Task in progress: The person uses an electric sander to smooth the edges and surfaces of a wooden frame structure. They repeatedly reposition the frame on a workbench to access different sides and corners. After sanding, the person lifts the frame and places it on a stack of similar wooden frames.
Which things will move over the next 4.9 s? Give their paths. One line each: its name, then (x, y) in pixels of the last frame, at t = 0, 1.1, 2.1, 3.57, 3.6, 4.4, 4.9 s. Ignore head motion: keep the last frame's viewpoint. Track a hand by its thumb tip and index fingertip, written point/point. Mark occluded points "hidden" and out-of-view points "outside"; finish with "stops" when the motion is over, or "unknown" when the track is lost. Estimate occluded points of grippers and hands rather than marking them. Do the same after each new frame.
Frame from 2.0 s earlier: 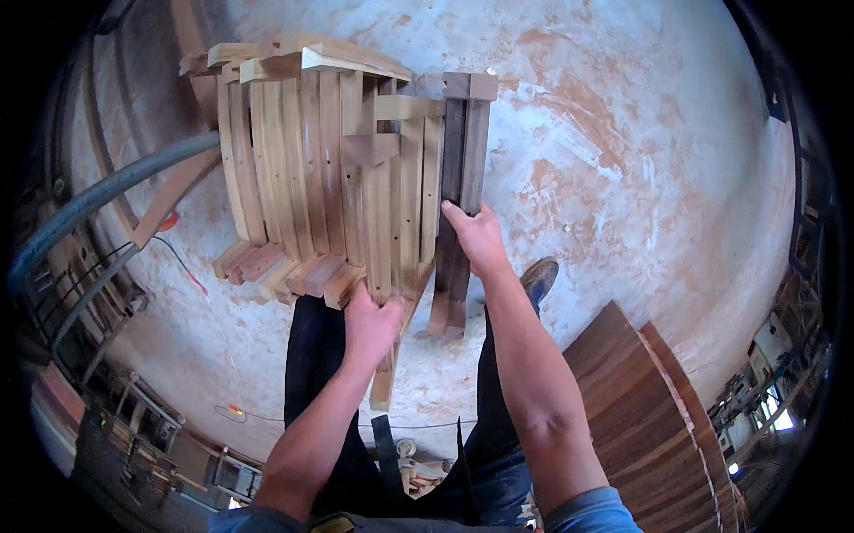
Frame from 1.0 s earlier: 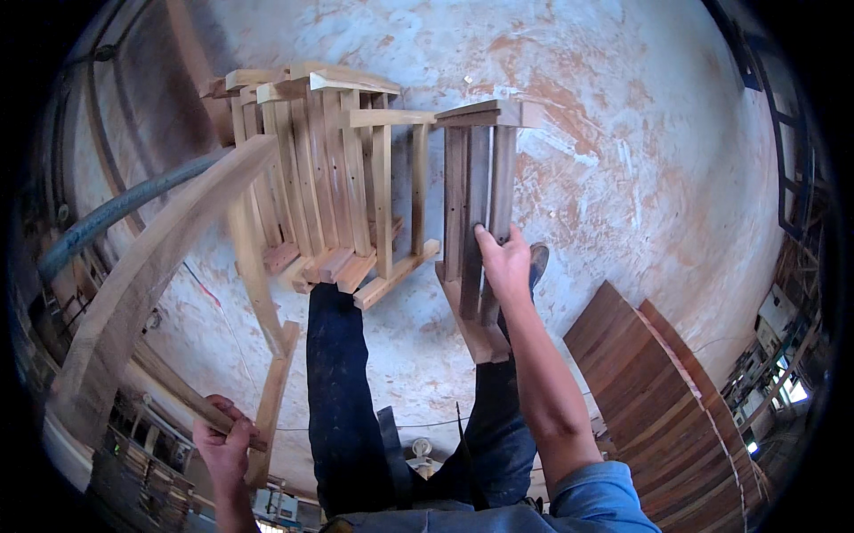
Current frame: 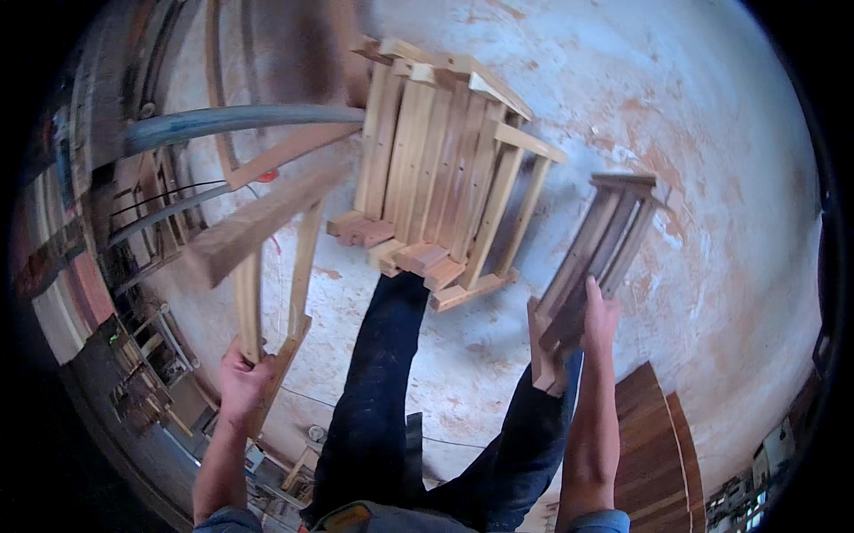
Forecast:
light wooden frame: (267, 280) (89, 210) (93, 194) stops
dark wooden frame: (582, 266) (673, 383) (501, 515) outside outside (513, 489) (464, 465)
dark wooden frame: (603, 273) (688, 435) outside outside outside outside (503, 529)
left hand: (271, 359)/(263, 345) (82, 264)/(86, 250) unknown
right hand: (592, 281)/(592, 283) (700, 422)/(683, 393) outside outside outside outside (557, 531)/(537, 481)

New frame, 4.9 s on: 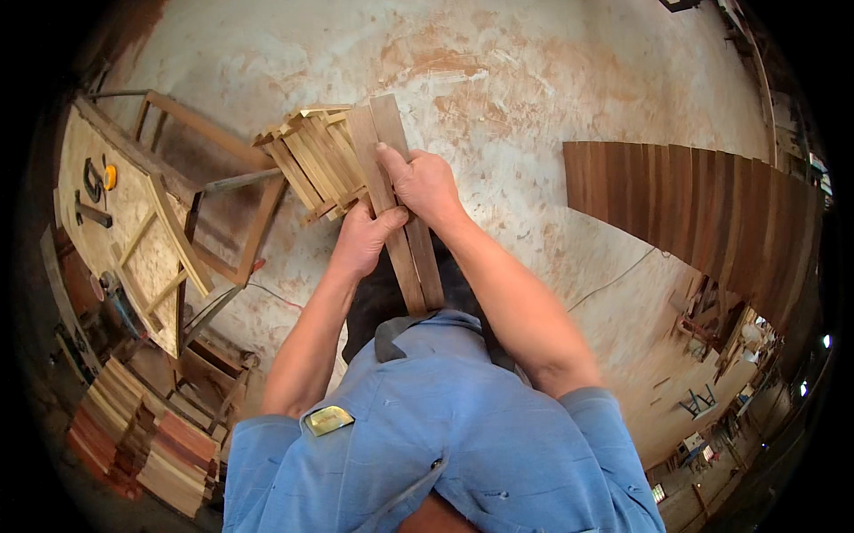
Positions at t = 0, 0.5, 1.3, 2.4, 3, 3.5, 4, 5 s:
dark wooden frame: (387, 213) (319, 234) (283, 223) (370, 162) stops
dark wooden frame: (408, 203) (449, 185) (514, 150) (515, 217) (491, 158) (437, 119) (250, 186) (202, 204)
left hand: (404, 211)/(406, 196) (322, 240)/(323, 226) (223, 267)/(245, 247) (357, 156)/(358, 159) (345, 187)/(342, 183) (310, 300)/(302, 293) (208, 327)/(208, 318) (197, 348)/(199, 342)
right hand: (383, 151)/(402, 174) (470, 131)/(479, 160) (603, 119)/(569, 140) (544, 242)/(548, 249) (600, 198)/(578, 197) (592, 152)/(558, 154) (334, 199)/(315, 211) (194, 188)/(220, 176)

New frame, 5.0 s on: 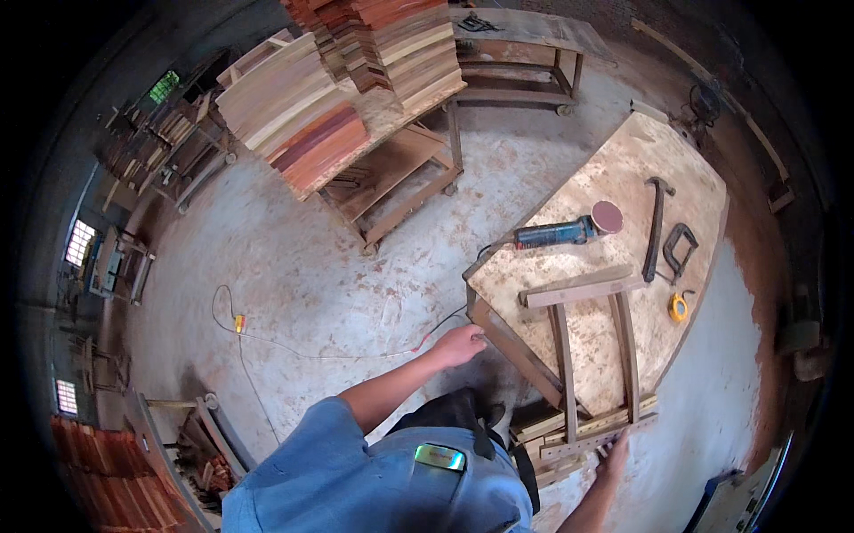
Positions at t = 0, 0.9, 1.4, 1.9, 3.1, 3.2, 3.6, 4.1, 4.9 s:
dark wooden frame: (592, 362) (588, 359) (582, 317) stops
blue electric sander with orange disc: (564, 232) (569, 229) (489, 245) (536, 424) (513, 406) (501, 394) (503, 388) (511, 388) (524, 387)
left hand: (483, 344)/(481, 333) (541, 251)/(539, 242) (448, 278)/(452, 267) (468, 439)/(490, 421) (434, 332)/(440, 327) (430, 310)/(435, 305) (445, 305)/(451, 300) (449, 306)/(455, 301) (461, 309)/(467, 296)
right hand: (629, 428)/(617, 428) (573, 445)/(568, 434) (520, 370)/(502, 367) (549, 427)/(555, 409) (488, 410)/(510, 420) (473, 402)/(496, 414) (474, 399)/(495, 418) unknown

